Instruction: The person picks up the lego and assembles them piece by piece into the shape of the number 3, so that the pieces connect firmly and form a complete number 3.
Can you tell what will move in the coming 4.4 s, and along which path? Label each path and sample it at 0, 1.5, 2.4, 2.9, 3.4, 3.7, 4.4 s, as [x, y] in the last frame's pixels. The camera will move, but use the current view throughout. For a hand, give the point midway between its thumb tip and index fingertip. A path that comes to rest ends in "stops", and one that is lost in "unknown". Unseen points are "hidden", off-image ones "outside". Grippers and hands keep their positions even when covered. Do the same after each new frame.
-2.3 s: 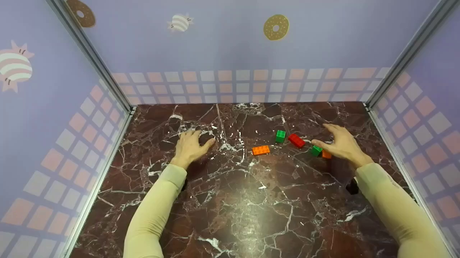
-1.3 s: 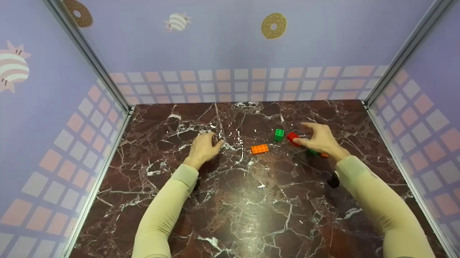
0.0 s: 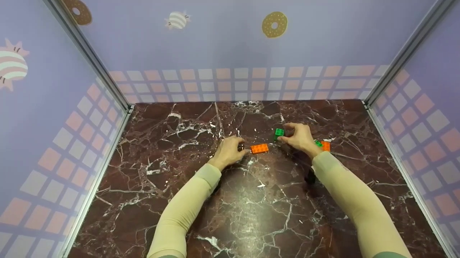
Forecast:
green square lego brick: [279, 133] [278, 134] [275, 133] [272, 135] [268, 138] [267, 141] [265, 144]
left hand: [244, 143] [255, 145] stops
right hand: [279, 129] [278, 129] [275, 129] [271, 131] [268, 134] [266, 136] [264, 140]

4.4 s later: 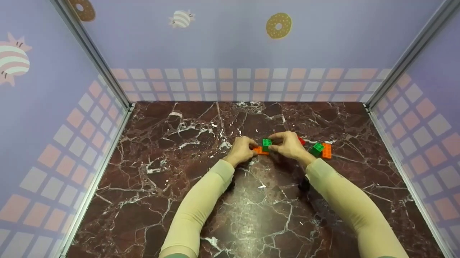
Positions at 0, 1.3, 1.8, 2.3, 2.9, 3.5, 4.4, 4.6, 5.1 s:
right hand: [266, 141] [265, 143] [264, 143] [265, 143] [265, 143] [271, 139] [293, 134] stops

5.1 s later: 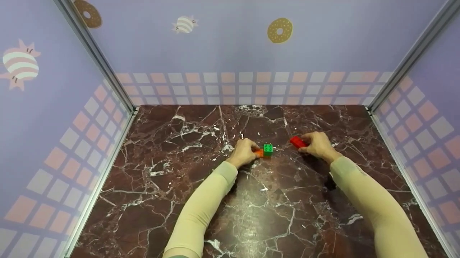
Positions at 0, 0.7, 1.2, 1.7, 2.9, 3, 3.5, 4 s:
red rectangular lego brick: [298, 143] [298, 143] [296, 142] [295, 139] [289, 137] [288, 135] [286, 133] [281, 133]
right hand: [297, 140] [298, 141] [297, 140] [295, 137] [291, 132] [291, 131] [289, 131] [284, 131]

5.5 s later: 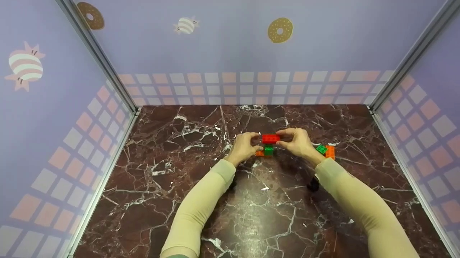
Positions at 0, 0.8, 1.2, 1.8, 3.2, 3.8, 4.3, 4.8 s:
right hand: [274, 136] [269, 139] [269, 141] [268, 142] [268, 143] [268, 143] [281, 139] [295, 133]

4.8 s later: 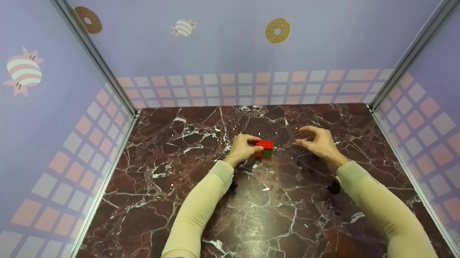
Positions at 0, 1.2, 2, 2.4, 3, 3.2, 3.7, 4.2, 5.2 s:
green square lego brick: [320, 150] [320, 150] [321, 149] [320, 149] [316, 148] [314, 147] [311, 145] [306, 143] [298, 141]
right hand: [295, 133] [312, 139] [316, 147] [316, 147] [313, 145] [311, 143] [308, 140] [304, 140] [295, 137]

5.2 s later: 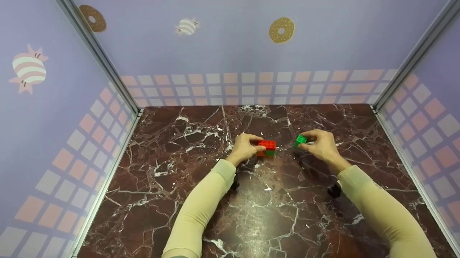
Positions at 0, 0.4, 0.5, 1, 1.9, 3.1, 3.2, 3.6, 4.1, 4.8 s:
green square lego brick: [300, 141] [298, 140] [297, 139] [292, 137] [280, 139] [271, 140] stops
right hand: [297, 138] [295, 137] [294, 136] [289, 135] [277, 136] [268, 137] stops

